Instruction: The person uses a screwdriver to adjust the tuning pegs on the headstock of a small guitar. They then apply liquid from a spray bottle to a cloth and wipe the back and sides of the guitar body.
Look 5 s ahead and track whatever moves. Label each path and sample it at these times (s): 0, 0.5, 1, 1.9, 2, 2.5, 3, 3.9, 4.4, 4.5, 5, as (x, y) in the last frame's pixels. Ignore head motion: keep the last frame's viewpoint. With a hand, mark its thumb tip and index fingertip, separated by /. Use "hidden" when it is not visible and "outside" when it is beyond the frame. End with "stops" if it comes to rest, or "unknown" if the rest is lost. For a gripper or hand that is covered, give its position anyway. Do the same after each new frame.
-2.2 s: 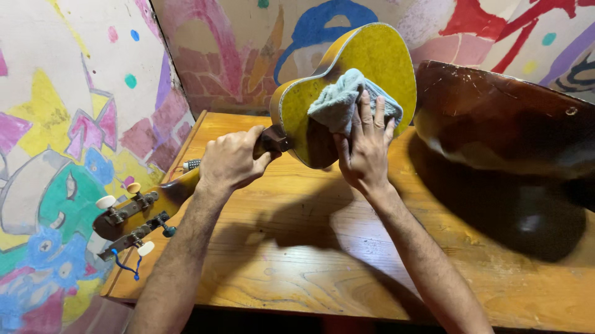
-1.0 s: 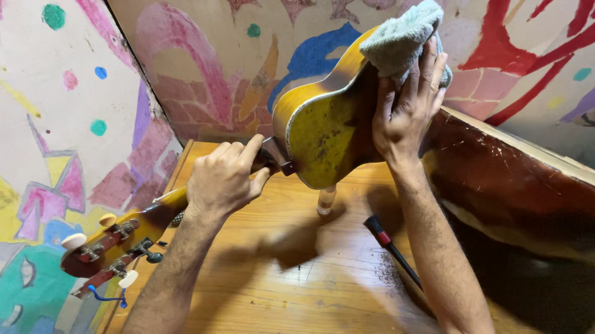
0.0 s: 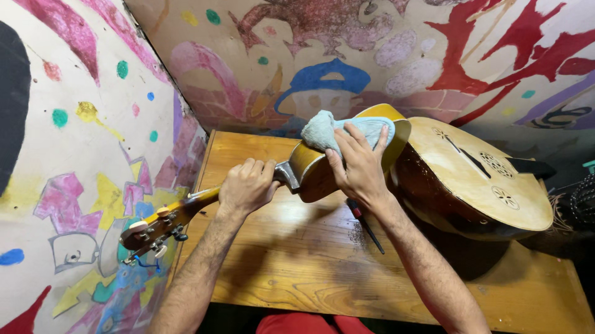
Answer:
small yellow guitar: (318, 169) (370, 160) (317, 173) (288, 155) (285, 153) (297, 130) (286, 126) (274, 124) (260, 152) (253, 158) (228, 182)
light blue cloth: (342, 132) (314, 160) (312, 144) (372, 113) (370, 113) (351, 132) (329, 148) (305, 159) (295, 179) (290, 185) (275, 206)
left hand: (279, 184)/(267, 172) (273, 172)/(267, 169) (275, 177)/(259, 167) (254, 178)/(238, 169) (256, 180)/(239, 169) (281, 176)/(269, 174) (286, 180)/(279, 178) (304, 197)/(295, 182) (276, 188)/(294, 202) (269, 192)/(287, 195) (255, 204)/(273, 197)
right hand: (329, 154)/(331, 134) (309, 196)/(300, 175) (322, 166)/(312, 142) (374, 119)/(364, 118) (372, 120)/(362, 119) (331, 149)/(329, 144) (304, 169)/(305, 165) (287, 170)/(300, 156) (288, 189)/(291, 174) (284, 195)/(288, 179) (276, 226)/(275, 201)

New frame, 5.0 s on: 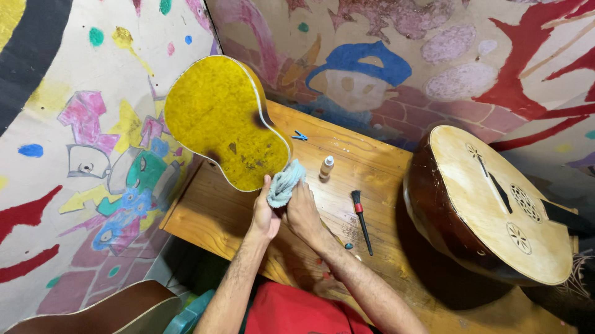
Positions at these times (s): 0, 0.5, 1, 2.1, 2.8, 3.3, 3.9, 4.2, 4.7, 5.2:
small yellow guitar: (242, 148) (228, 151) (237, 150) (236, 150) (244, 148) (242, 137) (256, 135) (262, 135) (260, 140) (245, 139)
light blue cloth: (285, 183) (293, 177) (293, 178) (344, 177) (312, 201) (313, 192) (248, 183) (257, 185) (274, 160) (256, 181)
left hand: (265, 178)/(286, 172) (261, 173)/(282, 166) (271, 173)/(287, 166) (277, 175)/(283, 163) (297, 168)/(298, 172) (286, 166)/(284, 165) (296, 183)/(299, 173) (294, 192)/(295, 178) (278, 169)/(302, 170) (265, 173)/(290, 170)
right hand: (283, 204)/(286, 178) (301, 199)/(307, 173) (300, 194)/(298, 163) (347, 188)/(356, 188) (316, 212)/(322, 195) (318, 191)/(328, 173) (288, 187)/(271, 175) (291, 188)/(278, 172) (298, 166)/(302, 144) (287, 195)/(289, 185)

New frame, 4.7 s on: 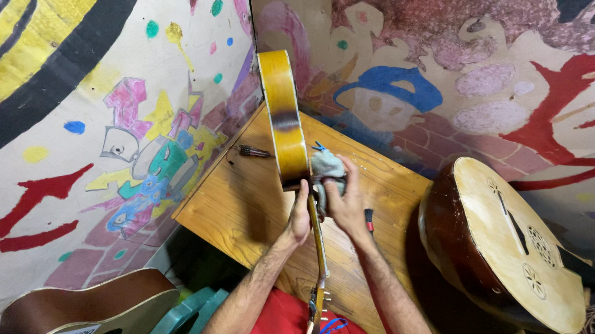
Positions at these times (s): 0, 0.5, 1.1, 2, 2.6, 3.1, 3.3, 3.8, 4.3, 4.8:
small yellow guitar: (290, 148) (276, 146) (279, 120) (306, 138) (271, 137) (287, 152) (296, 161) (296, 160) (313, 178) (315, 183)
light blue cloth: (326, 172) (303, 187) (297, 177) (347, 137) (321, 199) (336, 192) stops
small spray bottle: (346, 183) (346, 183) (346, 183) (346, 183) (346, 183) (346, 183) (344, 179) (350, 171) (346, 162) (356, 155)
left hand: (303, 180)/(325, 185) (290, 181)/(313, 183) (280, 165)/(305, 167) (310, 192)/(325, 199) (283, 178)/(294, 189) (282, 190)/(287, 207) (287, 196)/(289, 213) (288, 193)/(289, 209) (297, 212)/(290, 229) (300, 216)/(292, 233)
right hand: (326, 180)/(333, 160) (311, 206)/(314, 197) (311, 189)/(319, 180) (343, 145)/(352, 129) (320, 215)/(325, 200) (341, 190)/(354, 183) (336, 185)/(353, 171) (355, 173)/(360, 167) (350, 150)/(339, 175) (361, 140)/(352, 168)

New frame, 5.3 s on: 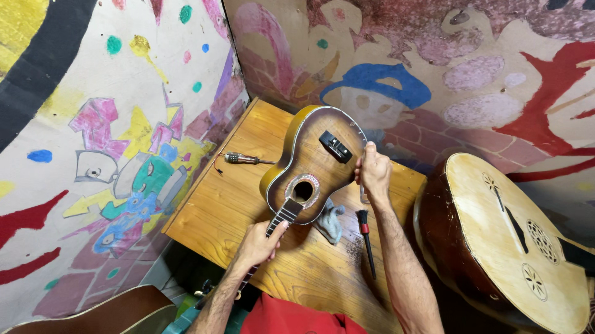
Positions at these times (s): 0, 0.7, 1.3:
small spray bottle: (364, 178) (340, 189) (337, 176)
right hand: (372, 141)/(358, 166) (341, 168)/(334, 192) (339, 152)/(331, 178)

